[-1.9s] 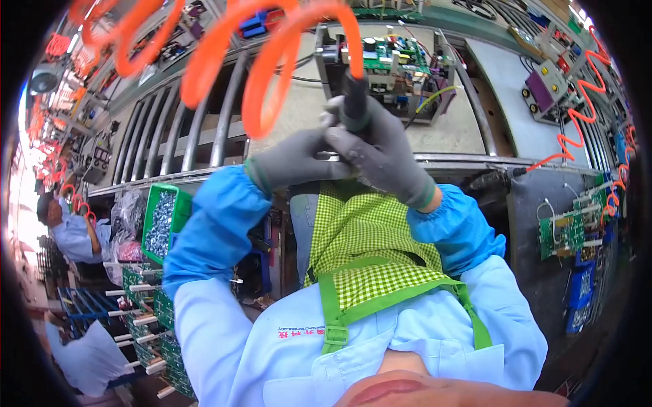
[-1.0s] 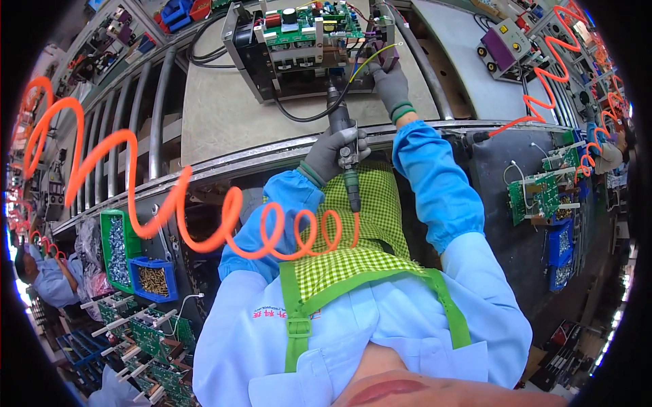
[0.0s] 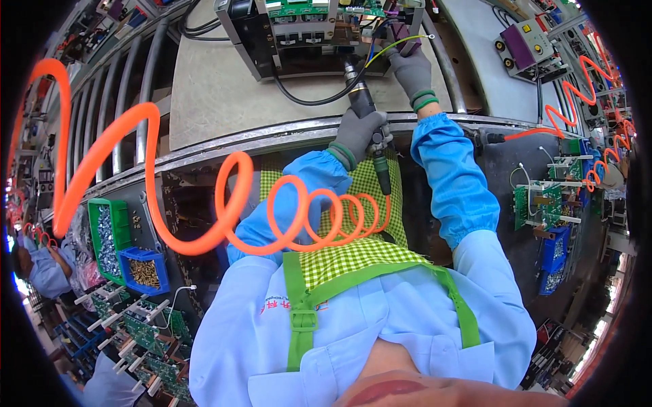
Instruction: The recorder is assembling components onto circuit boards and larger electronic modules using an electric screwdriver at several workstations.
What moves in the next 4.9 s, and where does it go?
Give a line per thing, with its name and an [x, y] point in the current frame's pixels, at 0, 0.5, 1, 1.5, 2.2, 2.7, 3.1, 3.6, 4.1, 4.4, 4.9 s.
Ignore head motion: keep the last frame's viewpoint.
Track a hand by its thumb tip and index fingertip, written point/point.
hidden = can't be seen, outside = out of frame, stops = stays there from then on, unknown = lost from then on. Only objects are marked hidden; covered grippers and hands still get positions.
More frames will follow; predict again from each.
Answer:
black pneumatic ratchet wrench: [362, 105] [361, 106] [360, 103] [309, 158] [231, 29] [200, 27] [152, 95] [249, 125] [301, 99] [285, 94] [284, 95]
open welder chassis with purple front panel: [321, 28] [320, 31] [322, 29] [323, 22] [337, 26] [395, 45] [328, 5] [305, 15] [306, 20] [306, 23] [300, 28]
left hand: [382, 117]/[377, 118] [384, 116]/[380, 118] [383, 115]/[378, 118] [306, 172]/[309, 169] [253, 23]/[258, 22] [219, 22]/[216, 11] [169, 102]/[160, 75] [248, 144]/[245, 118] [254, 72]/[224, 53] [270, 74]/[243, 53] [270, 73]/[239, 56]
right hand: [381, 47]/[396, 44] [379, 51]/[395, 45] [376, 49]/[393, 43] [393, 59]/[394, 45] [422, 61]/[422, 42] [386, 133]/[415, 108] [238, 58]/[257, 38] [262, 164]/[266, 130] [289, 116]/[292, 97] [270, 106]/[275, 97] [268, 104]/[276, 102]

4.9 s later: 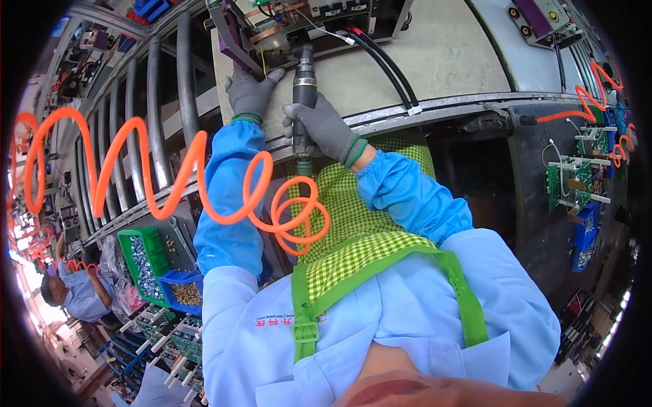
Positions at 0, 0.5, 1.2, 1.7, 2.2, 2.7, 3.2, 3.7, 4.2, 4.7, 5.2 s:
black pneumatic ratchet wrench: [304, 95] [304, 88] [303, 89] [304, 89] [307, 88] [348, 98] [138, 173] [134, 275] [146, 284] stops
open welder chassis with purple front panel: [306, 18] [306, 17] [306, 19] [307, 20] [314, 18] outside outside stops
grey pneumatic screwdriver: [489, 123] [489, 123] [489, 123] [489, 123] [489, 123] [489, 123] [488, 121] [487, 120] [462, 120] [348, 147] [417, 160]
left hand: [284, 71]/[246, 58] [285, 71]/[244, 57] [281, 71]/[245, 55] [284, 71]/[247, 55] [285, 69]/[250, 53] [277, 82]/[248, 57] [156, 193]/[136, 177] [143, 277]/[133, 274] [190, 287]/[183, 282] [144, 245]/[141, 237] [321, 26]/[336, 22]
right hand: [288, 108]/[297, 103] [288, 103]/[295, 99] [286, 103]/[292, 101] [287, 104]/[292, 104] [290, 102]/[294, 102] [354, 108]/[347, 108] [395, 95]/[383, 71] [497, 121]/[510, 110] [504, 131]/[500, 92] [398, 177]/[370, 149] [427, 214]/[412, 193]

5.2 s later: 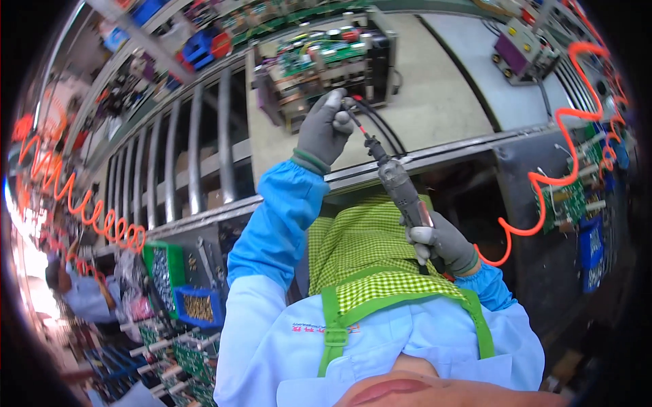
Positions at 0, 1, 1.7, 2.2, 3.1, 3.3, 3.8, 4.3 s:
grey pneumatic screwdriver: [402, 191] [398, 173] [392, 169] [392, 163] [397, 158] [404, 178] [371, 207] [374, 212]
left hand: [332, 93]/[343, 90] [372, 110]/[375, 116] [371, 100]/[371, 93] [382, 104]/[379, 102] [190, 245]/[187, 242] [196, 251]/[189, 246] [243, 164]/[248, 163] [298, 138]/[306, 140]
right hand: [413, 235]/[403, 223] [397, 191]/[393, 197] [391, 181]/[382, 189] [395, 172]/[385, 187] [411, 160]/[396, 170] [417, 189]/[404, 193] [387, 240]/[378, 228] [385, 249]/[378, 230]

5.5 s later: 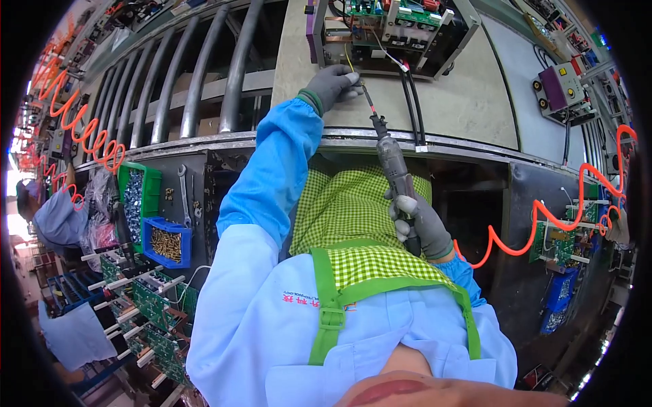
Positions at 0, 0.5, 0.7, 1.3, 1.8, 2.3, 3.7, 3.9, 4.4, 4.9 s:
open welder chassis with purple front panel: [389, 33] [389, 33] [389, 33] [389, 33] [389, 33] [389, 33] [466, 46] [498, 61] [555, 91] [555, 91]
grey pneumatic screwdriver: [396, 171] [386, 163] [378, 154] [358, 136] [348, 133] [349, 137] [488, 170] stops
beige pallet board: [392, 76] [392, 76] [392, 76] [392, 76] [392, 76] [392, 76] [455, 79] [484, 82] [531, 88] [531, 88]
left hand: [355, 75]/[356, 75] [350, 72]/[352, 73] [347, 70]/[345, 72] [338, 65]/[332, 65] [342, 59]/[335, 59] [340, 59]/[335, 57] [394, 106]/[384, 81] [440, 119]/[436, 95] [374, 115]/[374, 104] [326, 115]/[321, 114]
right hand: [400, 199]/[388, 196] [391, 186]/[380, 187] [378, 175]/[370, 177] [351, 156]/[353, 161] [344, 149]/[339, 154] [347, 158]/[345, 162] [451, 134]/[461, 133] [463, 120]/[475, 116] [449, 133]/[459, 121] [423, 116]/[426, 111]

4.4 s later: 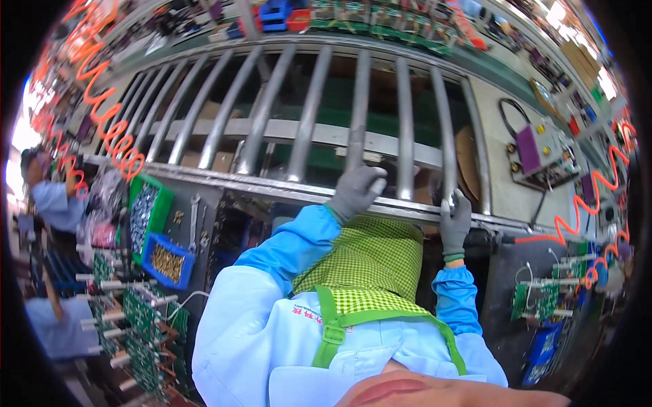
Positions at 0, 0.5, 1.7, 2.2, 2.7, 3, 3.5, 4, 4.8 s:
left hand: [381, 183]/[382, 173] [339, 176]/[334, 174] stops
right hand: [446, 203]/[456, 192] [424, 186]/[427, 182] [423, 186]/[427, 181] [424, 187]/[427, 183] [424, 187]/[427, 183] [423, 186]/[427, 183] [421, 189]/[426, 184] [408, 188]/[412, 179] [449, 247]/[455, 237]

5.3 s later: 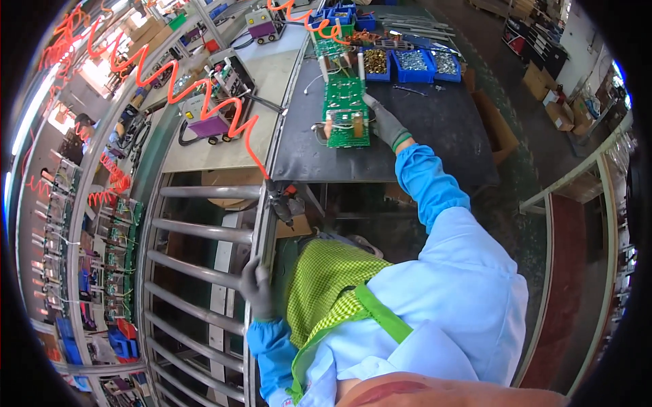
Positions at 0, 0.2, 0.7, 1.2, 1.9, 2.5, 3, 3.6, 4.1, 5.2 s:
green circuit board with copper strips: [345, 110] [343, 115] [348, 110] [345, 121] [412, 106] [435, 74] [458, 66] stops
left hand: [260, 272]/[258, 263] [297, 228]/[296, 213] [308, 102]/[302, 102] [313, 112]/[323, 126] [404, 119]/[405, 124] [432, 94]/[434, 97] [458, 104]/[462, 116] [617, 176]/[612, 172] unknown
right hand: [367, 99]/[359, 103] [370, 101]/[358, 109] [435, 189]/[439, 203] [415, 158]/[416, 169] [461, 114]/[464, 108] [522, 239]/[528, 238] [554, 292]/[552, 293] unknown

